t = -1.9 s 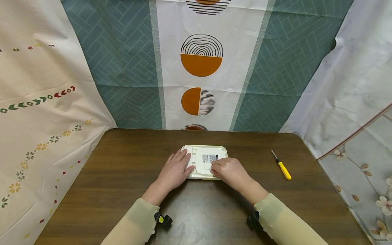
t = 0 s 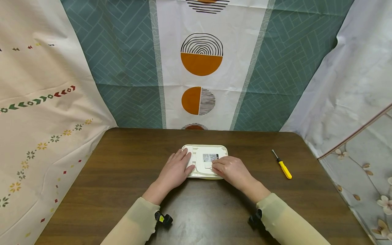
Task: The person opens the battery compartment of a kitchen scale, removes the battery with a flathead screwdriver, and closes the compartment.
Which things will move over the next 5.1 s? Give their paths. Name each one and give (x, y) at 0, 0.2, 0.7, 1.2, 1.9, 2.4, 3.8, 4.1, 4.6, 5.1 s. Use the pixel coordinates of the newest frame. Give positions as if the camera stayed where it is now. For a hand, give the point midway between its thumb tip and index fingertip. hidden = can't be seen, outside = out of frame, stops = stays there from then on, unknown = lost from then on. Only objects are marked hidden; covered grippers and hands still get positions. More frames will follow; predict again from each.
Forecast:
small white battery cover: (210, 166) (210, 166) (210, 165) (210, 166) (210, 164) (210, 163) (234, 153) (239, 151) (243, 151) (247, 151)
right hand: (211, 168) (211, 168) (211, 168) (211, 169) (211, 167) (211, 166) (237, 155) (242, 153) (247, 153) (250, 152)

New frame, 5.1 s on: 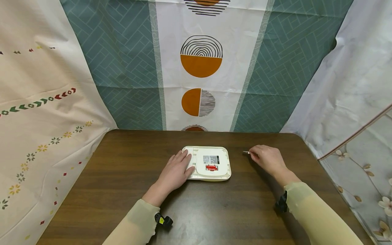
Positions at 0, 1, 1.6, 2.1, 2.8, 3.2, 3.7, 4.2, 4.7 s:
right hand: (250, 153) (250, 155) (250, 157) (250, 157) (252, 155) (255, 156) (261, 159) (267, 162) (276, 164)

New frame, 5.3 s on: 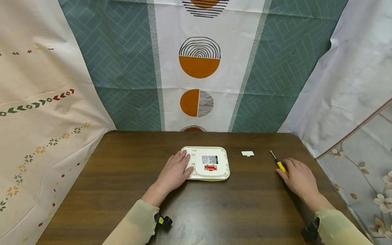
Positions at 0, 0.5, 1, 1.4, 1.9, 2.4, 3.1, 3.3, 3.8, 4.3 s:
yellow-handled flathead screwdriver: (281, 165) (281, 165) (279, 164) (280, 163) (278, 161) (271, 158) (258, 155) (253, 155) (243, 157) (234, 160)
right hand: (279, 166) (280, 169) (281, 169) (282, 167) (279, 164) (272, 160) (258, 156) (254, 156) (244, 157) (235, 161)

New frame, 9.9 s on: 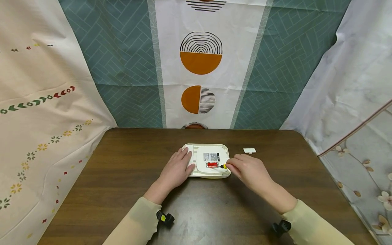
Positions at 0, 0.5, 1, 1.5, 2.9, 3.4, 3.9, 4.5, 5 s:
yellow-handled flathead screwdriver: (225, 167) (222, 166) (220, 168) (222, 169) (225, 169) (227, 169) (230, 169) (239, 169) (246, 169)
red battery: (213, 165) (213, 165) (213, 166) (212, 165) (195, 173) stops
right hand: (225, 167) (224, 167) (224, 168) (222, 170) (225, 170) (227, 170) (230, 170) (238, 168) (245, 168)

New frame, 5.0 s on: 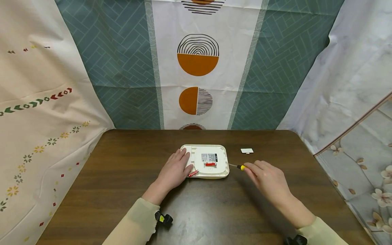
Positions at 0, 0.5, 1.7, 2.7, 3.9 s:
yellow-handled flathead screwdriver: (243, 168) (249, 165) (265, 162) (272, 160) (267, 161)
right hand: (243, 168) (249, 165) (268, 164) (274, 166) (268, 166)

